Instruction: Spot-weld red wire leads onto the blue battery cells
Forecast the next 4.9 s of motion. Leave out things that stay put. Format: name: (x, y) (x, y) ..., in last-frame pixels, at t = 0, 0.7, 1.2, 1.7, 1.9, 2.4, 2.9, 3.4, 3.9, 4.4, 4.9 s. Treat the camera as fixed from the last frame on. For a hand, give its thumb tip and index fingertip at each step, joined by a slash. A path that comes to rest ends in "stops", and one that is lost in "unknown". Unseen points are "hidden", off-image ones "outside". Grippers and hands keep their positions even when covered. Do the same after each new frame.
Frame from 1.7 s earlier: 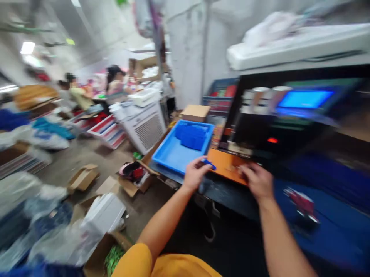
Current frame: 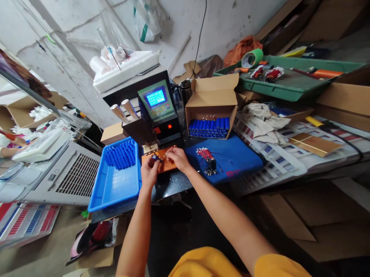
thin red wire lead: (164, 157) (159, 154) hidden hidden hidden hidden (159, 159) (162, 160) (164, 160) (159, 164) (164, 160)
left hand: (160, 159)/(158, 156) (161, 159)/(159, 154) (160, 159)/(160, 155) (159, 159)/(160, 155) (159, 159)/(159, 155) (159, 159)/(159, 155) (160, 159)/(160, 156) (157, 159)/(157, 155) (161, 165)/(162, 166) (160, 166)/(161, 167) (162, 167)/(163, 158)
right hand: (166, 153)/(167, 156) (159, 152)/(160, 154) (157, 152)/(158, 154) (158, 153)/(158, 154) (158, 153)/(158, 154) (158, 153)/(159, 155) (158, 158)/(165, 163) (161, 154)/(166, 160) (161, 153)/(166, 160) (160, 165)/(160, 166) (164, 156)/(165, 159)

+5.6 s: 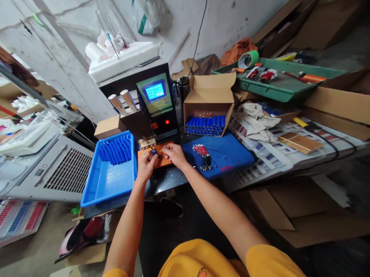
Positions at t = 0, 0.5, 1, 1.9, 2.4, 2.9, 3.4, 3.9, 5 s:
blue battery cell: (154, 152) (153, 152) (153, 152) (153, 152) (153, 153) (153, 152) (182, 140) (212, 128) hidden
left hand: (157, 154)/(157, 155) (156, 154)/(157, 152) (155, 154)/(158, 151) (155, 154)/(157, 151) (155, 154)/(157, 151) (155, 155)/(157, 152) (160, 159)/(164, 151) (166, 160)/(167, 155) (167, 161)/(168, 159)
right hand: (161, 148)/(164, 153) (158, 147)/(161, 152) (155, 146)/(157, 151) (154, 147)/(157, 151) (154, 148)/(156, 151) (158, 151)/(158, 155) (163, 156)/(164, 155) (210, 124)/(205, 133) (205, 142)/(203, 146)

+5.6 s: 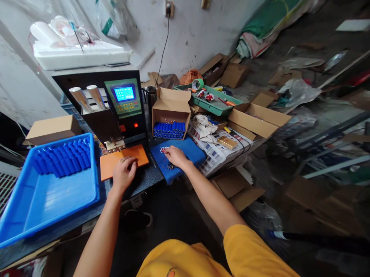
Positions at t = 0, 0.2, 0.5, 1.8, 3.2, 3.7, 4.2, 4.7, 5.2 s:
blue battery cell: hidden hidden hidden hidden hidden hidden (93, 159) (122, 153) (121, 154)
thin red wire lead: hidden hidden hidden (150, 147) (128, 151) (134, 150) (130, 151) (132, 151) (126, 150)
left hand: (136, 162)/(137, 160) (136, 161)/(137, 160) (135, 161)/(137, 160) (143, 151)/(142, 152) (56, 163)/(49, 162) (55, 165)/(50, 167) (104, 160)/(100, 154) (127, 155)/(125, 152) (126, 156)/(125, 150)
right hand: (167, 154)/(164, 154) (166, 157)/(162, 159) (164, 156)/(162, 158) (154, 151)/(152, 142) (129, 148)/(133, 150) (130, 145)/(134, 147) (130, 146)/(133, 149) (131, 147)/(133, 150) (124, 149)/(125, 153)

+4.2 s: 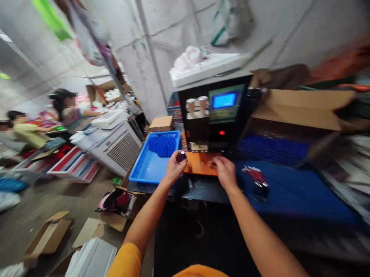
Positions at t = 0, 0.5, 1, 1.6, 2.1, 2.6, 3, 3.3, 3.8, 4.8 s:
blue battery cell: (181, 157) (202, 161) (201, 161) (200, 161) (200, 161) (200, 161) (200, 161) (200, 162) (199, 162) (203, 162)
thin red wire lead: (210, 162) (212, 163) (207, 159) hidden hidden hidden hidden hidden (208, 164) (202, 168)
left hand: (187, 160)/(186, 155) (206, 164)/(205, 160) (205, 164)/(204, 159) (204, 163)/(204, 159) (204, 163)/(204, 159) (204, 163)/(204, 159) (204, 164)/(204, 160) (205, 163)/(205, 160) (205, 164)/(204, 160) (202, 170)/(202, 172)
right hand: (212, 157)/(213, 161) (213, 159)/(214, 162) (206, 158)/(205, 162) (205, 157)/(204, 161) (205, 157)/(204, 161) (204, 157)/(203, 161) (204, 158)/(202, 160) (205, 157)/(204, 160) (207, 161)/(213, 166) (203, 170)/(203, 172)

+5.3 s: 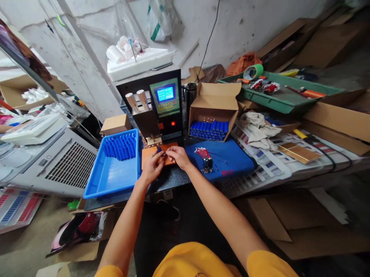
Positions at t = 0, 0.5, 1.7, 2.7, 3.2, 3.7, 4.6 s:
blue battery cell: (160, 151) (158, 154) (158, 151) (158, 151) (158, 151) (160, 154) (200, 136)
left hand: (164, 161)/(164, 152) (162, 155)/(162, 153) (161, 153)/(161, 149) (160, 153)/(161, 149) (160, 153)/(161, 149) (162, 156)/(163, 152) (178, 160)/(184, 153)
right hand: (166, 151)/(167, 154) (167, 147)/(170, 153) (159, 146)/(160, 149) (158, 147)/(159, 150) (158, 146)/(159, 150) (162, 156)/(163, 158) (199, 138)/(198, 147)

